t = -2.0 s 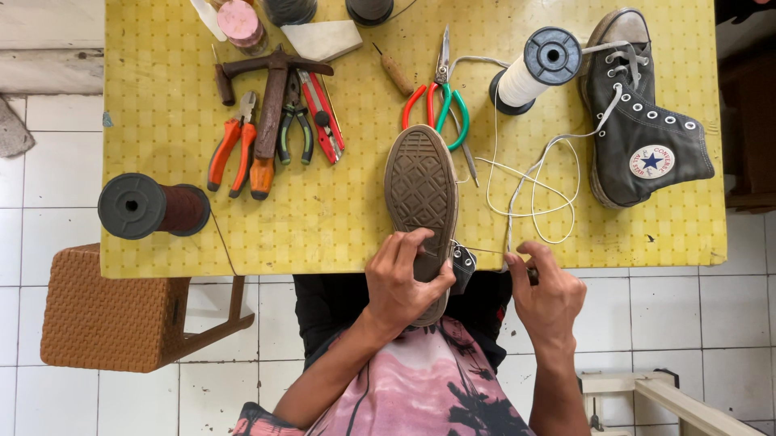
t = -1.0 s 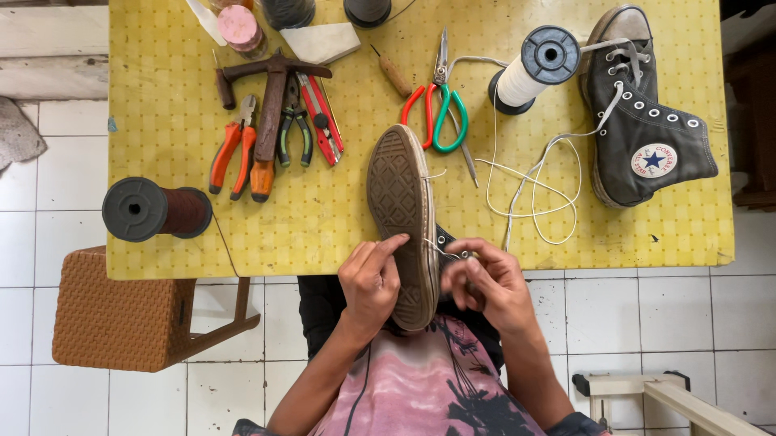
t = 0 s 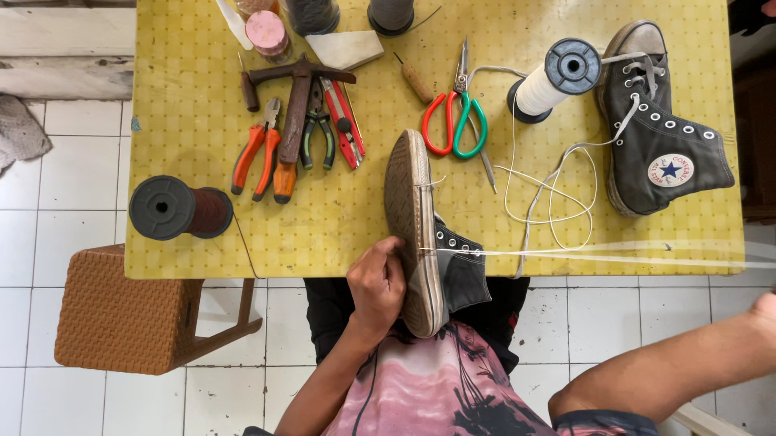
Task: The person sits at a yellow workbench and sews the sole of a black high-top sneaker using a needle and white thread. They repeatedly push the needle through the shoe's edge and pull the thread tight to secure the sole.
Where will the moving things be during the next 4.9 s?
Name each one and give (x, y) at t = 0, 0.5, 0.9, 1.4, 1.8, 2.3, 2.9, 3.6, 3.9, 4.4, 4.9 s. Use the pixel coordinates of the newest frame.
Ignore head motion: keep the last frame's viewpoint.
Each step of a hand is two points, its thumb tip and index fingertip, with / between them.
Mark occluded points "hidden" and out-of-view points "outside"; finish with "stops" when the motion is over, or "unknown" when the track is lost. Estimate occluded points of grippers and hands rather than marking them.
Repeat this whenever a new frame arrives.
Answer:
wooden-handled sewing awl needle: (488, 273) (486, 278) (630, 248) (439, 272) hidden hidden hidden hidden hidden hidden hidden
white sewing thread: (582, 253) (459, 249) (538, 270) (429, 258) (427, 262) (412, 266) (432, 254) (423, 263) (426, 265) stops
dark brown sewing thread: (247, 253) (247, 253) (247, 253) (250, 256) (336, 231) (249, 256) stops
left hand: (383, 254)/(400, 244) (384, 246)/(402, 241) (384, 246)/(402, 242) (371, 240)/(388, 245) (277, 211)/(299, 225) (353, 260)/(373, 263) (337, 233)/(347, 267) (420, 232)/(399, 248) (421, 237)/(409, 245) (413, 258)/(413, 255) (411, 257)/(412, 252)
right hand: (649, 227)/(669, 199) (462, 277)/(466, 256) (625, 222)/(628, 210) (402, 272)/(435, 262) (409, 270)/(454, 290) (404, 272)/(408, 272) (410, 270)/(426, 248) (413, 273)/(437, 278) (409, 271)/(440, 285) (412, 265)/(446, 290) (411, 266)/(442, 284)

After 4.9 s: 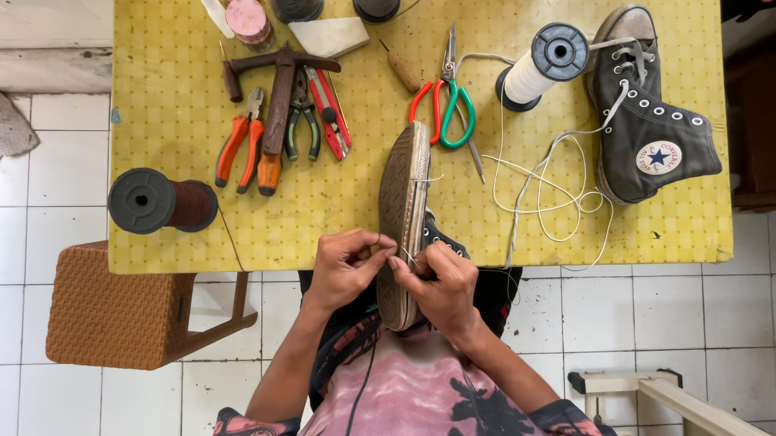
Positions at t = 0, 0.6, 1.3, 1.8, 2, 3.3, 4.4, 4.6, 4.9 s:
white sewing thread: (412, 258) (421, 245) stops
left hand: (392, 249)/(393, 244) (419, 279)/(395, 257) (416, 277)/(398, 261) (416, 276)/(398, 262) (419, 274)/(401, 262) (416, 275)/(398, 264) (422, 276)/(405, 270) (423, 275)/(407, 272) (425, 276)/(411, 273)
right hand: (393, 257)/(424, 275) (460, 260)/(443, 245) (428, 267)/(419, 256) (427, 264)/(417, 257) (429, 263)/(422, 264) (429, 264)/(416, 260) (429, 260)/(419, 247) (431, 258)/(406, 238) (428, 256)/(409, 241)

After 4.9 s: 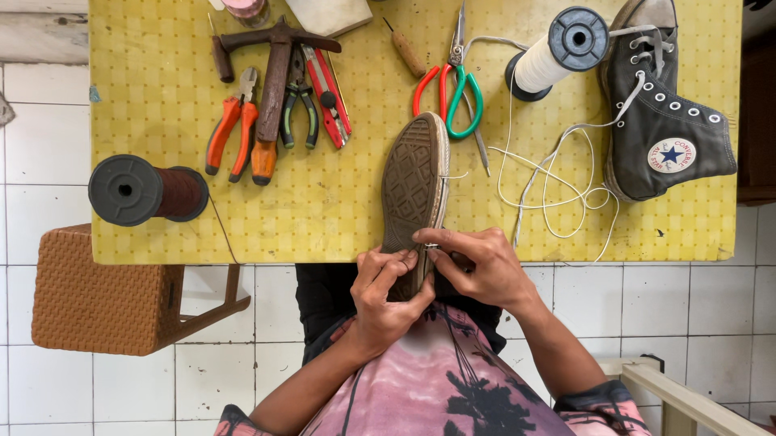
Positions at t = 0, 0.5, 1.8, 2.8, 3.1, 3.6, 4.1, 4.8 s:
black high-top sneaker with brown sole: (415, 216) (415, 216) (425, 217) (433, 215) (436, 215) (441, 219) (426, 220) (423, 222)
wooden-handled sewing awl needle: (456, 257) (447, 255) (450, 250) (485, 256) (495, 258) (494, 249) (458, 249) hidden
white sewing thread: (432, 245) hidden hidden hidden (470, 248) (474, 246) (451, 244) (450, 250)
left hand: (430, 273)/(416, 270) (429, 273)/(413, 270) (440, 253)/(441, 249) (453, 262)/(448, 218) (453, 260)/(443, 211) (427, 260)/(431, 225) (435, 246)/(437, 239) (423, 235)/(421, 238)
right hand: (434, 253)/(415, 237) (427, 253)/(417, 239) (456, 251)/(455, 256) (458, 246)/(460, 253) (484, 251)/(491, 255) (514, 248)/(503, 251) (476, 245)/(468, 260) (452, 295)/(448, 257)

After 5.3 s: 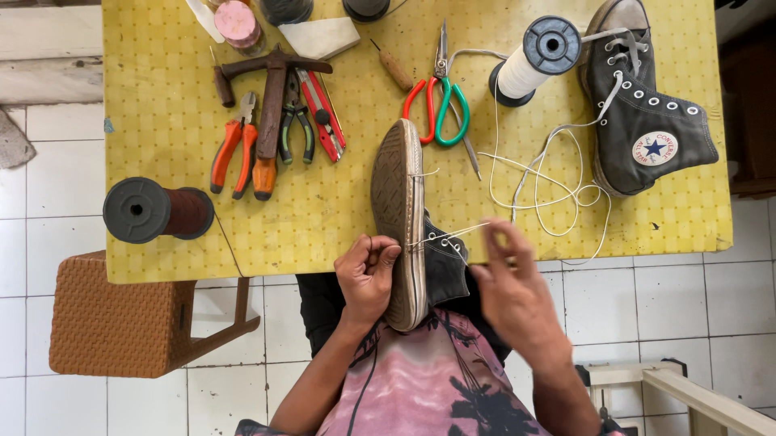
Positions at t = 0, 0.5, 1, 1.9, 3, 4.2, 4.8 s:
black high-top sneaker with brown sole: (410, 226) (406, 229) (406, 226) (399, 222) (395, 221) (386, 230) (401, 247)
white sewing thread: (452, 234) (580, 268) (445, 244) (405, 263) (400, 260) (391, 256) (402, 267)
dark brown sewing thread: (230, 252) (229, 254) (230, 251) (333, 229) (230, 254) (333, 222) (345, 247)
left hand: (398, 245)/(395, 251) (392, 244)/(388, 246) (397, 244)/(390, 245) (305, 217)/(313, 227) (382, 252)/(381, 255) (344, 252)/(311, 240) (347, 250)/(346, 239)
right hand: (470, 271)/(482, 223) (562, 237)/(571, 221) (471, 242)/(468, 240) (390, 263)/(428, 288) (390, 257)/(405, 268) (383, 282)/(394, 261) (391, 295)/(402, 272)

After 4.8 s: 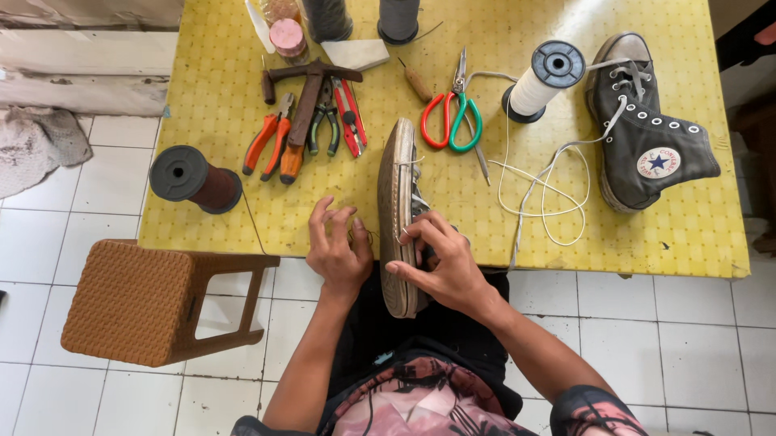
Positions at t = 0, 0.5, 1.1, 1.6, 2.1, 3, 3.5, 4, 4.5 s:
black high-top sneaker with brown sole: (405, 218) (406, 220) (396, 235) (393, 242) (406, 236) (442, 354) (448, 348) (445, 338) (440, 334)
wooden-handled sewing awl needle: hidden hidden hidden hidden hidden hidden hidden (506, 345) (462, 371)
white sewing thread: (404, 237) (403, 237) (399, 248) (395, 252) (412, 257) (454, 365) (468, 350) (464, 329) (464, 329)
dark brown sewing thread: (354, 230) (361, 237) (347, 243) (350, 230) (357, 234) (301, 265) stops
left hand: (354, 218)/(355, 211) (353, 222)/(353, 213) (345, 234)/(339, 220) (345, 232)/(331, 216) (352, 232)/(339, 213) (434, 383)/(433, 368) (443, 396)/(429, 356) (443, 389)/(427, 352) (442, 387)/(430, 354)
right hand: (390, 262)/(404, 242) (385, 263)/(400, 245) (384, 272)/(398, 252) (378, 274)/(398, 250) (391, 274)/(414, 264) (437, 379)/(451, 381) (493, 353)/(497, 358) (498, 345)/(505, 324) (451, 363)/(444, 356)

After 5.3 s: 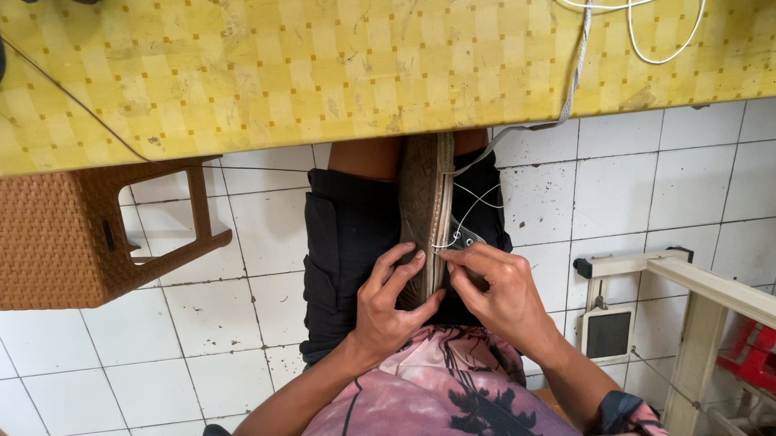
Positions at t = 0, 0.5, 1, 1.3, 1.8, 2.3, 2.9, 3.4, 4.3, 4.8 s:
wooden-handled sewing awl needle: (467, 274) (459, 262) (455, 255) (454, 253) (456, 256) (431, 250) (470, 256) (504, 261) (468, 247) (500, 284)
white sewing thread: (464, 218) (464, 218) (464, 218) (464, 218) (464, 218) (464, 218) (464, 218) (466, 224) (464, 233) (473, 267)
left hand: (440, 290)/(423, 258) (444, 287)/(429, 258) (441, 285)/(429, 259) (441, 286)/(429, 260) (409, 242)/(413, 227) (404, 242)/(408, 252) (441, 276)/(426, 237) (442, 270)/(427, 235) (415, 251)/(434, 240) (411, 252)/(430, 243)
right hand: (452, 264)/(439, 252) (453, 258)/(449, 259) (443, 252)/(416, 237) (437, 250)/(419, 238) (447, 261)/(450, 248) (457, 260)/(440, 253) (449, 250)/(443, 255) (508, 253)/(494, 255) (463, 246)/(459, 243) (503, 292)/(491, 305)

